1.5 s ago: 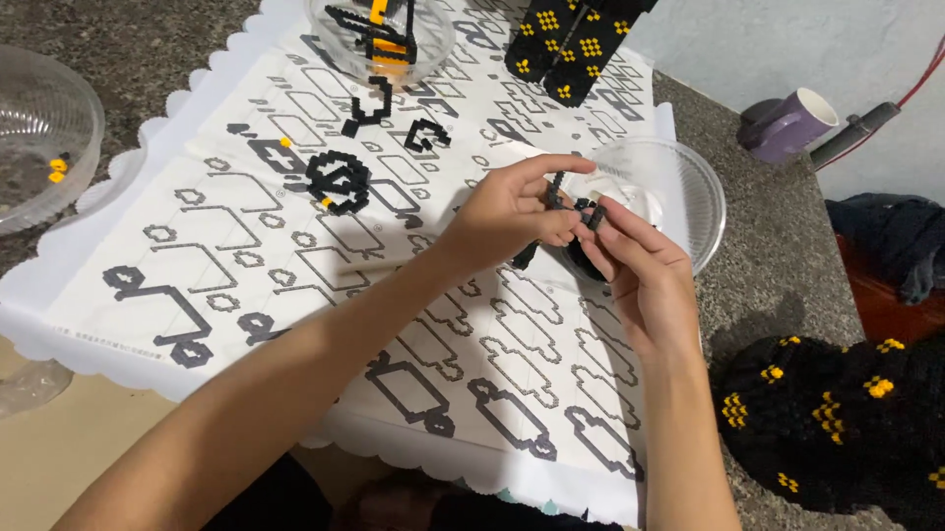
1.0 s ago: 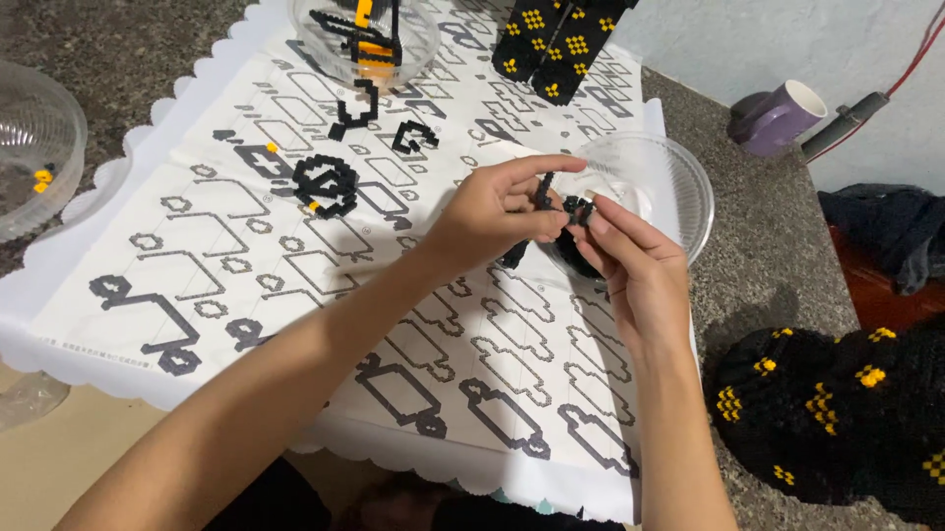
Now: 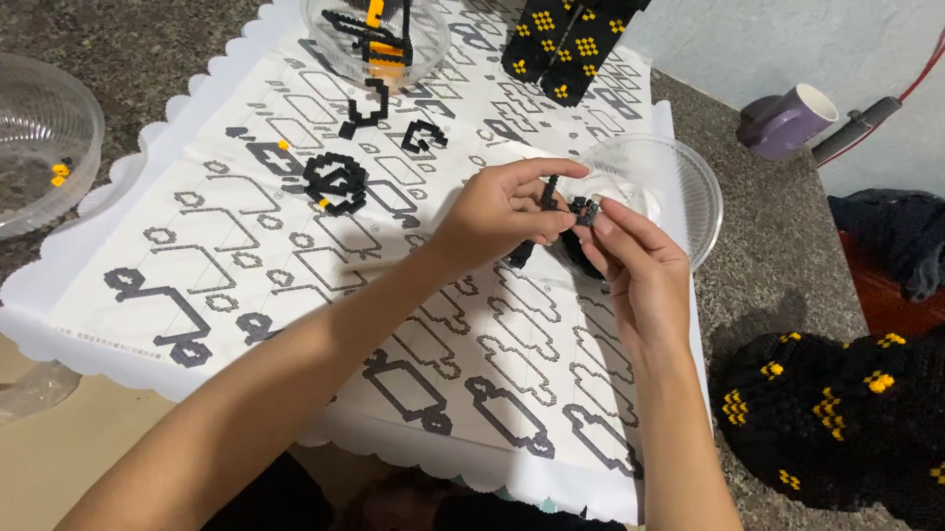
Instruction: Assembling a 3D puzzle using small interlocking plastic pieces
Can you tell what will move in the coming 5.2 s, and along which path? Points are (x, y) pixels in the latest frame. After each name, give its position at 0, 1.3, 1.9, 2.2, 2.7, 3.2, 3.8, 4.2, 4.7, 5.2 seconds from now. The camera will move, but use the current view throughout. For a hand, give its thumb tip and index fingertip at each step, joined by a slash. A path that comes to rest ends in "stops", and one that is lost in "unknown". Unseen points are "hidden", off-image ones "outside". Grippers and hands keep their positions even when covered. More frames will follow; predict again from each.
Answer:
black brick frame piece: (570, 205) (565, 201) (570, 202) (542, 255) (471, 331) (463, 319) (458, 321) (456, 318) stops
small white plastic hammer: (384, 252) (384, 252) (384, 252) (407, 258) (441, 267) (457, 266) (487, 287) (483, 276) (468, 279) (469, 270)
left hand: (568, 222)/(580, 175) (564, 219)/(576, 175) (576, 217)/(572, 201) (534, 172)/(529, 179) (436, 272)/(438, 240) (448, 253)/(453, 251) (469, 293)/(473, 298) (455, 283)/(457, 287) (459, 284)/(467, 295) (455, 280)/(456, 286)
right hand: (599, 226)/(603, 206) (586, 226)/(597, 200) (596, 222)/(605, 196) (568, 257)/(562, 228) (488, 314)/(476, 290) (486, 311)/(480, 275) (461, 328)/(486, 241) (465, 334)/(484, 250) (458, 326)/(473, 241) (464, 321)/(478, 249)

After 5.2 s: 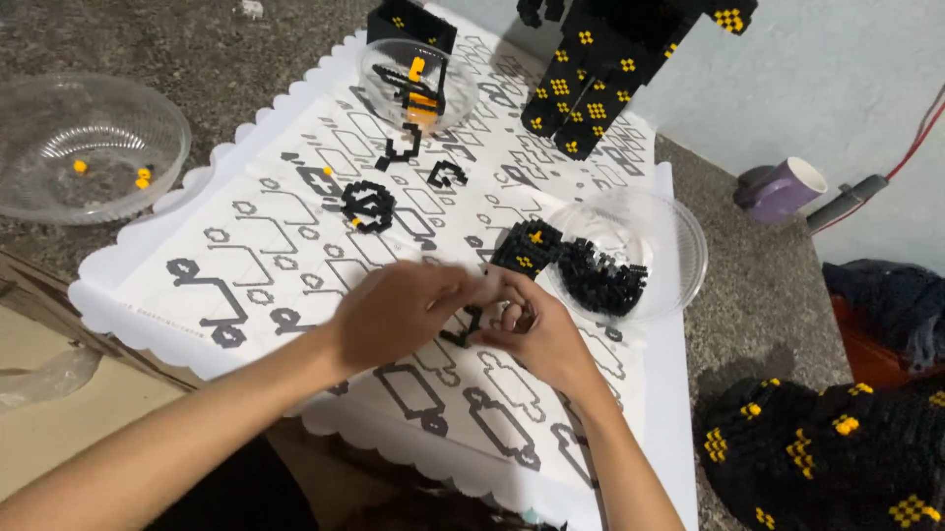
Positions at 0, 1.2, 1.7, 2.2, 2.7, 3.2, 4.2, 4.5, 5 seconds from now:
black brick frame piece: (462, 330) (460, 330) (457, 330) (462, 324) (462, 326) (462, 326) (471, 304) (496, 284) (577, 240)
small white plastic hammer: (480, 285) (488, 294) (475, 290) (474, 263) (463, 292) (464, 242) hidden hidden (411, 211)
left hand: (467, 294)/(468, 301) (484, 294)/(482, 301) (464, 297)/(467, 303) (485, 262)/(485, 267) (471, 294)/(471, 296) (477, 231)/(464, 236) (547, 253)/(558, 224) (560, 236)/(564, 220) (553, 241)/(558, 236)
right hand: (470, 337)/(488, 275) (467, 337)/(485, 273) (469, 336)/(483, 277) (463, 336)/(479, 290) (460, 335)/(477, 293) (468, 335)/(484, 308) (487, 299)/(496, 282) (513, 281)/(520, 268) (611, 242)/(610, 237)

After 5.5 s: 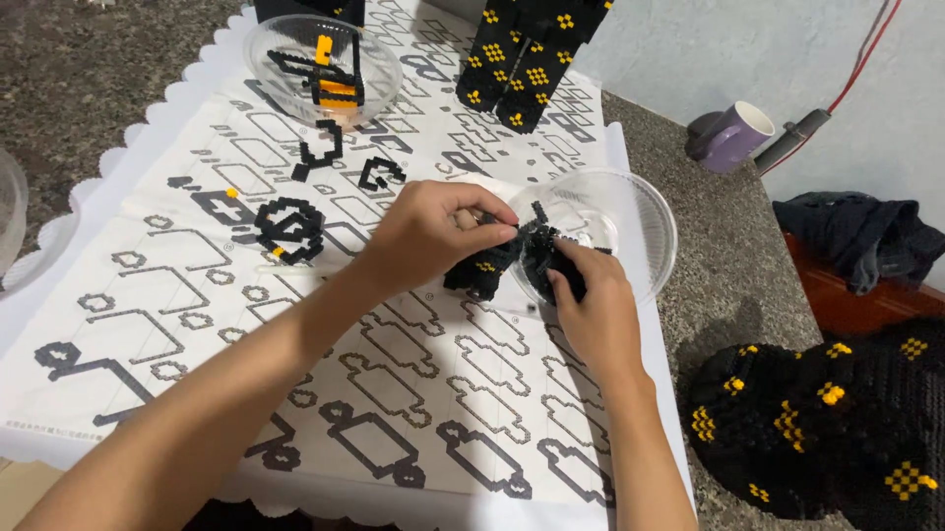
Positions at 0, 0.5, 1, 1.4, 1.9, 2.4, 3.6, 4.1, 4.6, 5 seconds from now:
black brick frame piece: (529, 229) (531, 236) (530, 234) (528, 234) (534, 242) (554, 281) (552, 264) (545, 269) stops
left hand: (502, 233)/(508, 224) (502, 240)/(510, 232) (506, 238)/(515, 231) (506, 237)/(513, 228) (507, 246)/(513, 240) (538, 279)/(541, 270) (535, 281)/(535, 250) (534, 274)/(542, 251) (521, 257)/(525, 245) (524, 254)/(528, 244)
right hand: (553, 270)/(558, 240) (565, 264)/(563, 244) (524, 321)/(511, 302) (550, 288)/(538, 274) (552, 277)/(541, 259) (548, 284)/(541, 266) (578, 269)/(572, 237) (563, 262)/(558, 238) stops

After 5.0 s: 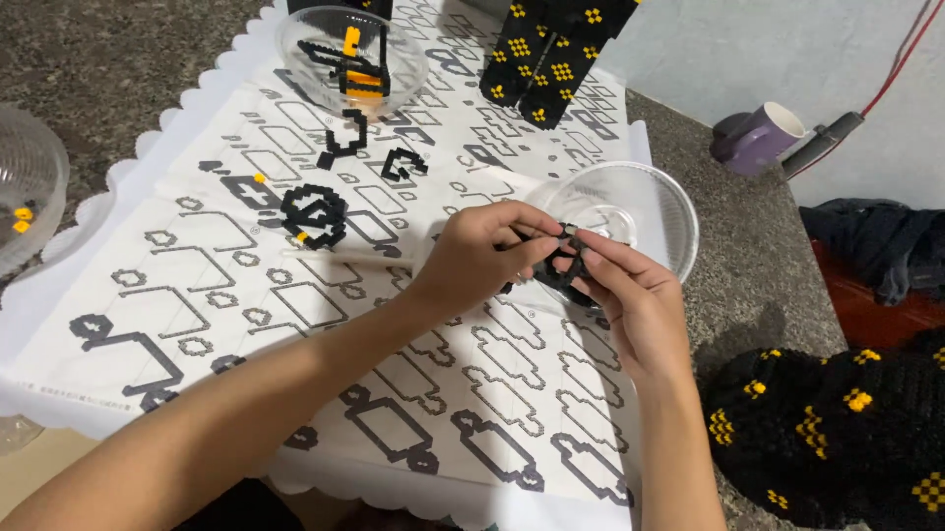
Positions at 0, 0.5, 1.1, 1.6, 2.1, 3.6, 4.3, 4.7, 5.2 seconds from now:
black brick frame piece: (563, 258) (556, 266) (554, 268) (556, 269) (553, 271) (475, 339) stops
small white plastic hammer: (366, 261) (366, 261) (366, 261) (366, 261) (366, 261) (462, 295) (455, 297) (457, 303) (450, 294)
left hand: (547, 243)/(550, 234) (549, 242)/(556, 234) (551, 243)/(559, 236) (548, 245)/(561, 240) (547, 243)/(560, 241) (450, 296)/(456, 297) (439, 308)/(444, 302) (440, 309)/(447, 300) (429, 293)/(442, 291)
right hand: (589, 258)/(582, 237) (578, 263)/(578, 235) (582, 264)/(579, 234) (579, 266)/(578, 231) (572, 268)/(575, 233) (477, 370)/(476, 295) stops

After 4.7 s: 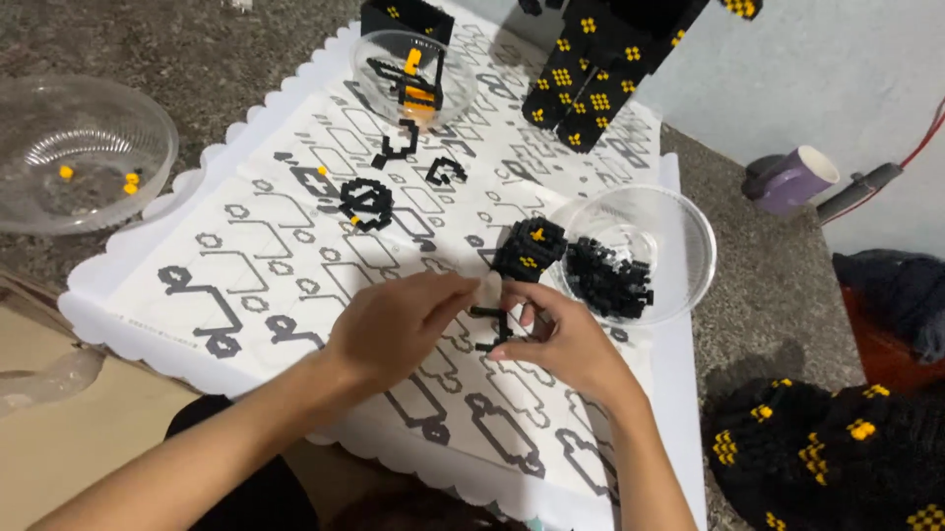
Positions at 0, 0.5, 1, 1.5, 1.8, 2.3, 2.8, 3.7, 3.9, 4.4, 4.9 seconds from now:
black brick frame piece: (493, 329) (493, 326) (494, 327) (513, 323) (599, 260) (614, 246) (591, 233) (599, 246) (600, 246) (592, 269) (591, 263)
small white plastic hammer: (481, 291) (475, 282) (489, 279) (463, 257) (447, 247) (421, 229) stops
left hand: (466, 293)/(472, 288) (458, 277)/(469, 279) (475, 282)/(473, 299) (449, 249)/(449, 241) (541, 212)/(535, 217) (583, 259)/(590, 245) (561, 233)/(566, 229) (560, 247)/(566, 241) (561, 249)/(567, 245) (580, 261)/(582, 249) (571, 251)/(571, 238)
right hand: (495, 355)/(500, 288) (494, 360)/(497, 288) (495, 355)/(499, 292) (504, 349)/(509, 298) (583, 289)/(602, 249) (604, 254)/(623, 230) (583, 268)/(583, 258) (615, 261)/(618, 246) (615, 253)/(607, 243) (625, 242)/(584, 247) (623, 243)/(579, 243)

